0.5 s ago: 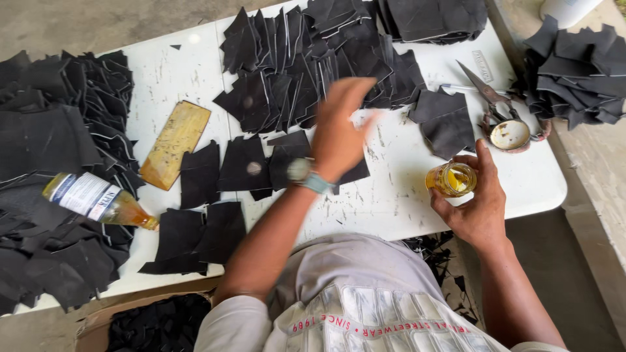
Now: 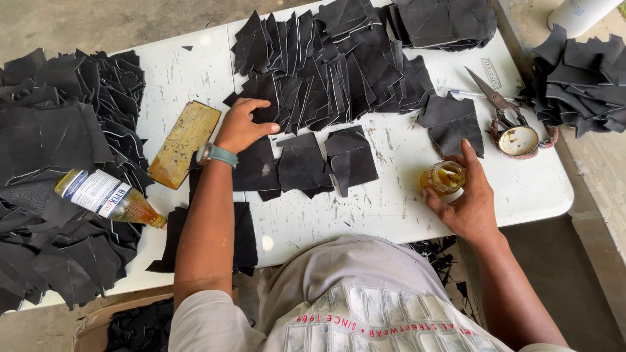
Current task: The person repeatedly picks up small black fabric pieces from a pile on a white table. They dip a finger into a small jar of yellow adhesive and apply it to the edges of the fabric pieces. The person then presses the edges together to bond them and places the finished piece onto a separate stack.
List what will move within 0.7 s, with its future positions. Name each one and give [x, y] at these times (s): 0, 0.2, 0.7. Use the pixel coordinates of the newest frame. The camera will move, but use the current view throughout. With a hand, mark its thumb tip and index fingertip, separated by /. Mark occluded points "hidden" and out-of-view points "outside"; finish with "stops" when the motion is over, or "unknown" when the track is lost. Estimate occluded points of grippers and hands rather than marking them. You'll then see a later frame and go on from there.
left hand: [275, 127]/[268, 105] [260, 112]/[259, 104] [272, 127]/[272, 107]

